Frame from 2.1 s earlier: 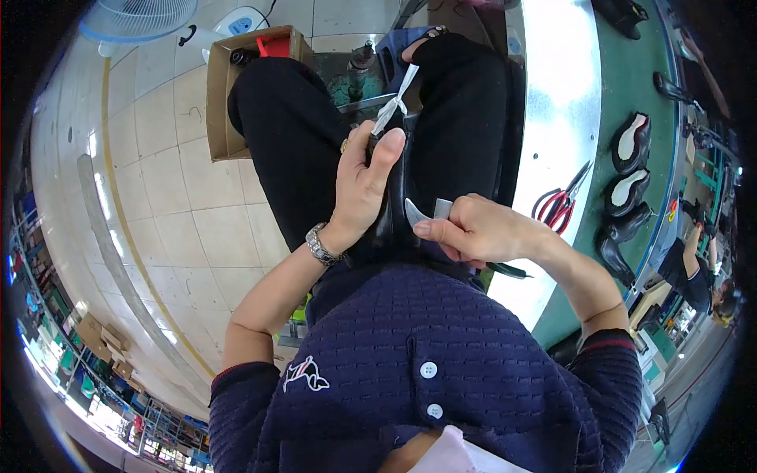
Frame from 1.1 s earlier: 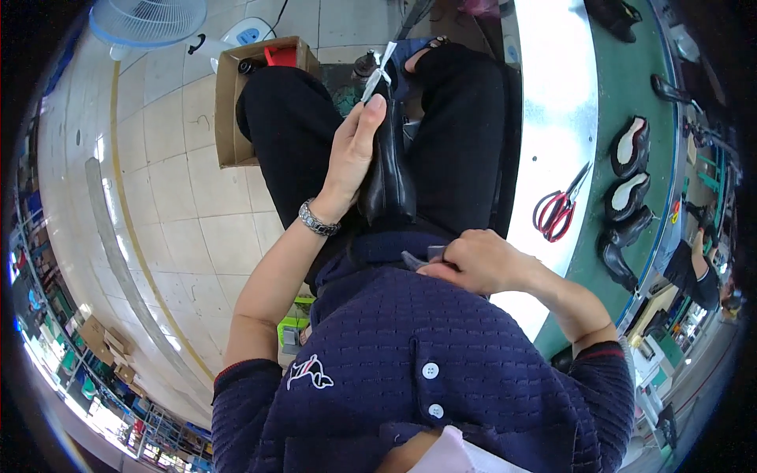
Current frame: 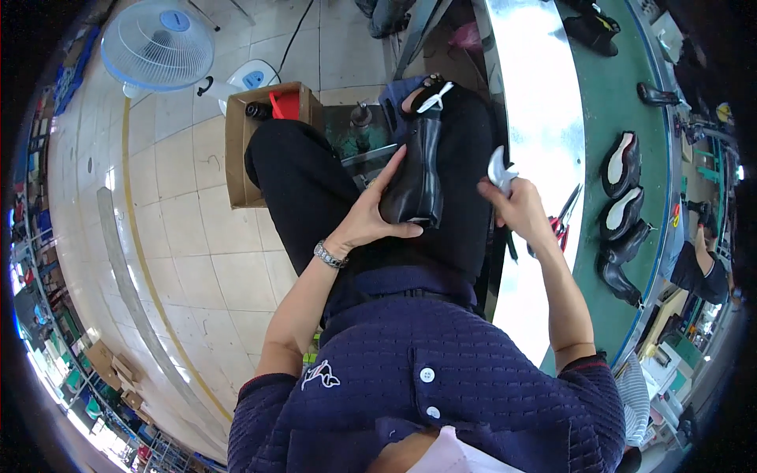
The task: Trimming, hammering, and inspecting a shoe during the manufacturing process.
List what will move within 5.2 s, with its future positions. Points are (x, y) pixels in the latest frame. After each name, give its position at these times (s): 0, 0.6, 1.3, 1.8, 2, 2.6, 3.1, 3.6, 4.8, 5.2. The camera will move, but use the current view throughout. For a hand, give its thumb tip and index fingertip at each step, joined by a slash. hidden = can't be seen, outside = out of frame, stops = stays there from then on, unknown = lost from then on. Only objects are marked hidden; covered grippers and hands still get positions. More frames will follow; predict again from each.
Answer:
black leather ankle boot: (416, 171) (353, 171) (363, 167) (370, 165) (366, 160) (376, 161) (367, 159) (367, 159) (415, 85) (432, 94)
green-handled lasting pliers: (505, 195) (534, 143) (534, 143) (534, 143) (534, 143) (534, 143) (534, 143) (539, 137) (506, 89) (495, 103)
red-handled scissors: (559, 222) (559, 222) (552, 230) (453, 188) (397, 188) (492, 179) (553, 238) (560, 240) stops
thin black strap: hidden (344, 118) (354, 112) (354, 112) (354, 112) (361, 112) (126, 104) hidden hidden hidden
left hand: (422, 236)/(400, 143) (358, 116)/(361, 125) (334, 94)/(337, 78) (354, 81)/(356, 75) (325, 86)/(315, 70) (354, 123)/(352, 105) (147, 81)/(168, 77) (329, 154)/(303, 104) (435, 60)/(415, 32) (439, 124)/(442, 59)
right hand: (481, 187)/(493, 207) (553, 188)/(567, 176) (540, 246)/(548, 246) (497, 258)/(446, 233) (442, 210)/(403, 243) (487, 204)/(480, 225) (546, 250)/(558, 251) (536, 158)/(560, 153) (492, 91)/(478, 48) (485, 129)/(487, 84)

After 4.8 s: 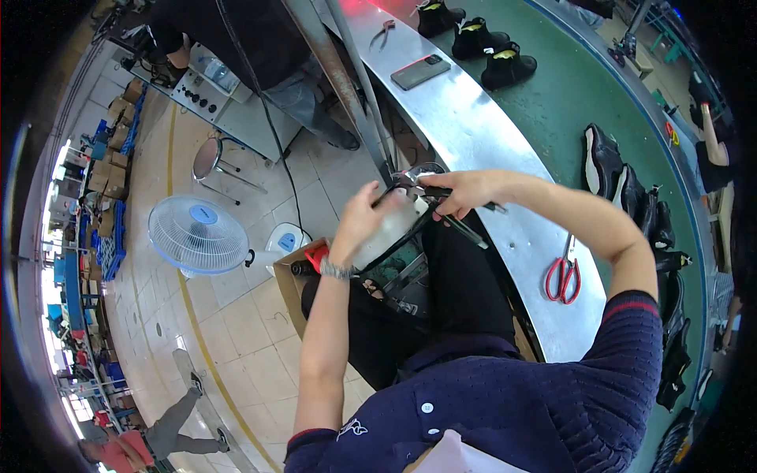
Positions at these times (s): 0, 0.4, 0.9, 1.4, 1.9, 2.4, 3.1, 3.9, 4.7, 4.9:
black leather ankle boot: (394, 222) (405, 226) (399, 220) (396, 219) (399, 219) (409, 217) (404, 225) (404, 222) (398, 245) (411, 268)
green-handled lasting pliers: (444, 199) (439, 212) (404, 194) (400, 167) (395, 192) (378, 226) (345, 247) (371, 259) (375, 224) (377, 301)
left hand: (394, 200)/(373, 181) (421, 245)/(395, 201) (421, 234)/(400, 203) (417, 231)/(396, 201) (419, 230)/(398, 204) (431, 236)/(400, 203) (405, 244)/(392, 223) (384, 271)/(366, 241) (380, 276)/(325, 237) (362, 296)/(346, 278)
right hand: (435, 207)/(415, 174) (449, 233)/(435, 198) (431, 206)/(414, 177) (427, 186)/(414, 133) (430, 201)/(387, 171) (439, 217)/(400, 185) (424, 223)/(380, 189) (413, 249)/(369, 219) (419, 209)/(392, 171) (454, 261)/(432, 229)

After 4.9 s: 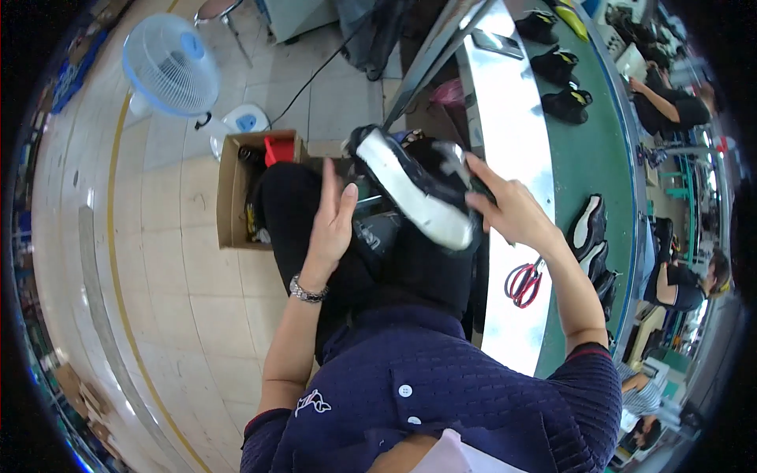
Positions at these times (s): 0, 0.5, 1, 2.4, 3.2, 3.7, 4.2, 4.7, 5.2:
black leather ankle boot: (414, 189) (384, 206) (384, 202) (374, 207) (384, 201) (384, 203) (381, 200) (379, 205) (380, 195)
green-handled lasting pliers: (467, 177) (382, 214) (396, 222) (352, 195) (384, 234) (355, 225) (363, 208) (353, 319) (392, 263)
left hand: (354, 189)/(335, 166) (345, 200)/(379, 196) (373, 184)/(379, 168) (377, 215)/(372, 181) (359, 212)/(362, 185) (381, 233)/(362, 194) (352, 228)/(370, 210) (394, 282)/(375, 230) (402, 281)/(400, 250)
right hand: (474, 201)/(466, 161) (417, 226)/(367, 202) (420, 241)/(388, 201) (395, 203)/(352, 165) (438, 220)/(376, 225) (416, 214)/(351, 199) (402, 223)/(355, 182) (398, 314)/(335, 345) (415, 266)/(353, 269)

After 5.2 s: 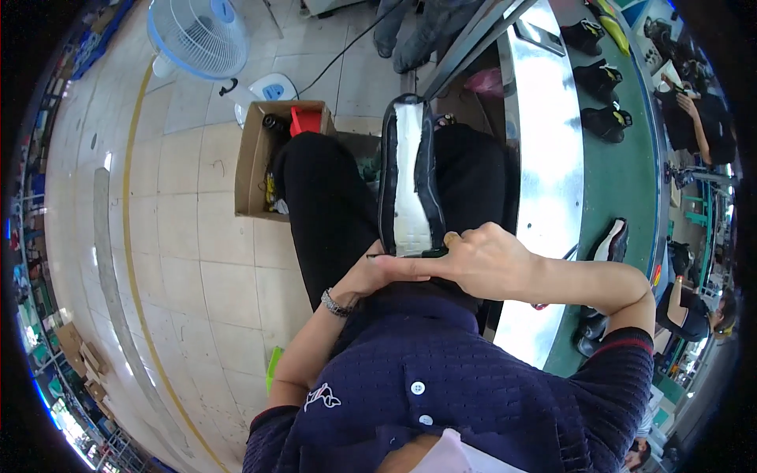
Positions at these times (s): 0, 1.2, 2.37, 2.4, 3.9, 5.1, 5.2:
black leather ankle boot: (410, 180) (404, 234) (402, 255) (401, 253) (383, 231) (617, 211) (617, 211)
green-handled lasting pliers: (426, 255) (464, 281) (454, 278) (453, 277) (554, 226) stops
left hand: (426, 271)/(425, 238) (399, 271)/(388, 187) (429, 230)/(415, 217) (428, 228)/(414, 215) (429, 118)/(478, 175) (388, 176)/(405, 183) (408, 179)/(423, 185)
right hand: (443, 258)/(381, 256) (451, 269)/(445, 292) (434, 289)/(468, 309) (433, 290)/(468, 306) (461, 283)/(464, 225) (519, 238)/(555, 240) (522, 227)/(553, 226)

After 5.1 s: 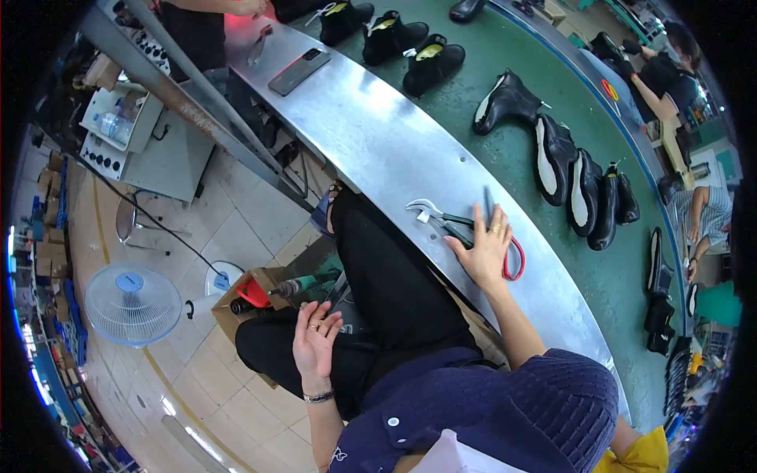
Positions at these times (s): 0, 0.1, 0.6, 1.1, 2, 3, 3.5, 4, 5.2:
black leather ankle boot: (433, 66) (433, 66) (433, 66) (439, 74) (325, 318) (316, 316) (311, 320) (310, 313) (304, 325)
green-handled lasting pliers: (441, 220) (441, 220) (441, 220) (441, 220) (441, 220) (344, 267) (298, 279) (292, 273) (330, 202)
left hand: (298, 315)/(316, 304) (309, 306)/(325, 296) (305, 318)/(318, 307) (307, 327)/(320, 316) (371, 358)/(323, 318) (293, 313)/(287, 302) (257, 288)/(255, 271) (254, 284)/(253, 271) (268, 306)/(237, 289)
right hand: (447, 239)/(479, 204) (440, 229)/(464, 197) (403, 100)/(429, 74) (451, 39)/(463, 53) (299, 264)/(295, 256) (339, 288)/(323, 254) (295, 297)/(281, 271) (299, 282)/(275, 259) (339, 210)/(318, 170)

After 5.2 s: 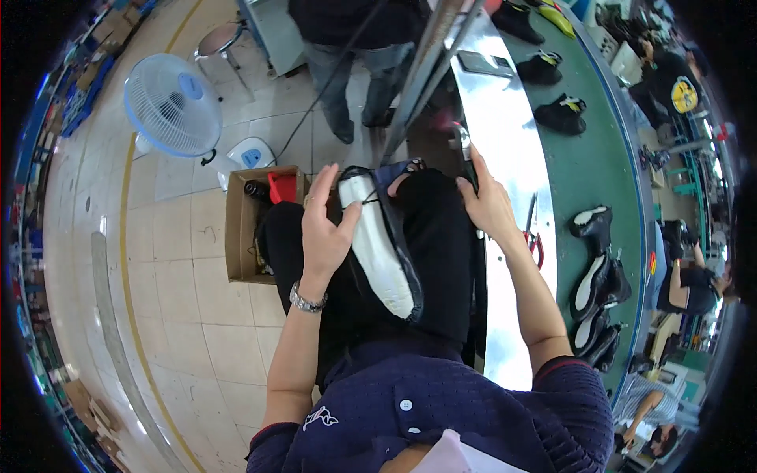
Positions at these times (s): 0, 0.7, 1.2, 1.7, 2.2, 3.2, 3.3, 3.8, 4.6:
black leather ankle boot: (381, 242) (375, 246) (373, 246) (371, 246) (365, 231) (390, 234) (401, 220) (401, 159) (408, 194)
green-handled lasting pliers: (470, 171) (494, 205) (494, 205) (494, 205) (494, 205) (505, 199) (512, 189) (499, 189) (461, 206)
red-handled scissors: (531, 236) (522, 249) (402, 264) (469, 280) (519, 263) (541, 263) stops
thin black strap: (368, 200) (360, 205) (364, 204) (325, 192) (260, 173) hidden hidden hidden hidden
left hand: (354, 204)/(335, 169) (346, 201)/(343, 202) (350, 202)/(348, 201) (346, 196)/(345, 201) (229, 174)/(234, 168) (383, 259)/(382, 267) (413, 257)/(391, 258) (408, 123)/(395, 130) (419, 219)/(423, 169)
right hand: (462, 182)/(471, 143) (518, 264)/(518, 257) (436, 264)/(409, 295) (466, 277)/(466, 276) (521, 272)/(535, 260) (504, 179)/(508, 172) (519, 171)/(506, 171) (495, 194)/(485, 163) (452, 223)/(457, 183)

